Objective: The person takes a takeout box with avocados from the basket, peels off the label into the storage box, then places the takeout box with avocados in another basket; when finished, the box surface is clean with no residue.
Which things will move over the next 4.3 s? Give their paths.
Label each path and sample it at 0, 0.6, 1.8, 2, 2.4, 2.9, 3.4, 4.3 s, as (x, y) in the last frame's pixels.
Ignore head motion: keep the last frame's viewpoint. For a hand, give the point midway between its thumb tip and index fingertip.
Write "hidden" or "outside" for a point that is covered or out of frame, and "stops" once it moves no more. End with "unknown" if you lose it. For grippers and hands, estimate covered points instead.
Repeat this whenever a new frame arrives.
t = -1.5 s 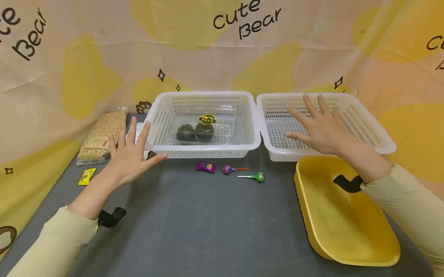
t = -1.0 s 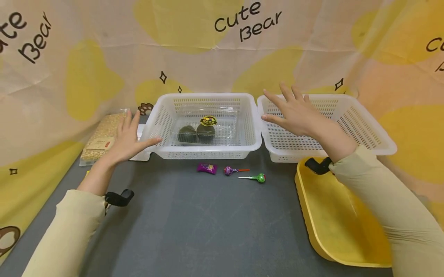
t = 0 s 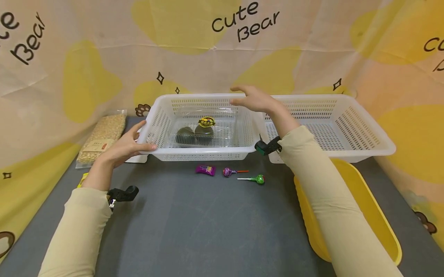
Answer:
clear plastic takeout box with avocados: (202, 129) (202, 129) (202, 128) (201, 129) (201, 127) (202, 125) (201, 123) (209, 118)
round yellow and black label: (206, 122) (206, 122) (206, 121) (206, 122) (204, 121) (202, 119) (201, 118) (211, 112)
right hand: (228, 94) (223, 104) (222, 113) (221, 113) (221, 110) (221, 106) (221, 103) (239, 97)

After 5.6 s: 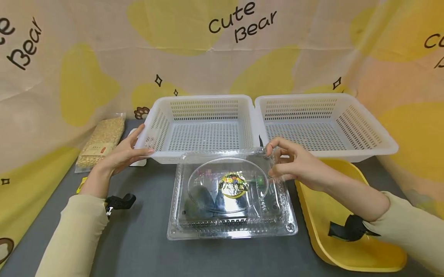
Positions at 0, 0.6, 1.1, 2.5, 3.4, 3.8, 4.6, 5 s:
clear plastic takeout box with avocados: (230, 192) (235, 210) (236, 210) stops
round yellow and black label: (233, 185) (236, 204) (236, 204) (242, 206) stops
left hand: (146, 137) (146, 137) (146, 137) (147, 135) (213, 186) (217, 205) (215, 208) (223, 207)
right hand: (267, 164) (270, 184) (267, 185) (266, 188) (266, 188) (267, 188) (267, 189) (264, 186)

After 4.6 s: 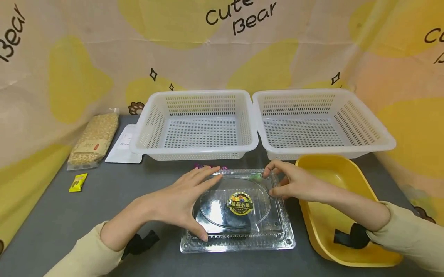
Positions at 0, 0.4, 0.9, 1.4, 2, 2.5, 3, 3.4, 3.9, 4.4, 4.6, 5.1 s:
round yellow and black label: (240, 203) (240, 203) (240, 203) (240, 203) (240, 205) (240, 205) (240, 205) (240, 205) (240, 205) (259, 188) (273, 180) (314, 182)
left hand: (213, 206) (221, 205) stops
right hand: (265, 186) (262, 183) (244, 173) (226, 178) (232, 197) (235, 198) (234, 198) (234, 197) (235, 196) (251, 179) (266, 173) (308, 178)

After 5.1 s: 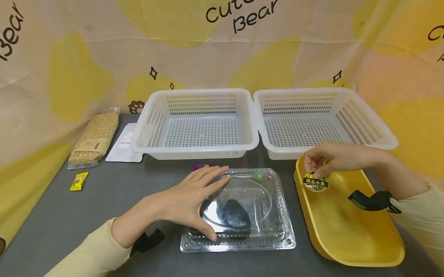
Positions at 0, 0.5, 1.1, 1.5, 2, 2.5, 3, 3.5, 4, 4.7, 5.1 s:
round yellow and black label: (315, 182) (327, 195) (324, 197) stops
right hand: (309, 177) (321, 190) (317, 191) (321, 198) (323, 204) (328, 200) (335, 153) (365, 118) (375, 115) (373, 118) (375, 119)

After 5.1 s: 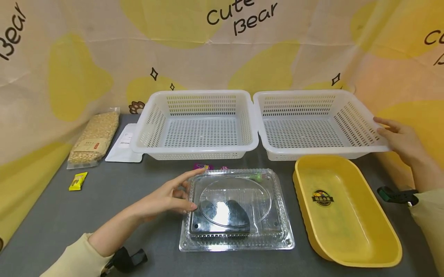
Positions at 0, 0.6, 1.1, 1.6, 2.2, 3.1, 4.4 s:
clear plastic takeout box with avocados: (236, 209) (235, 207) (244, 200) (276, 160) (298, 108) (310, 118) (314, 129)
left hand: (198, 187) (197, 186) (199, 177) (220, 140) (243, 101) (278, 100) (287, 116)

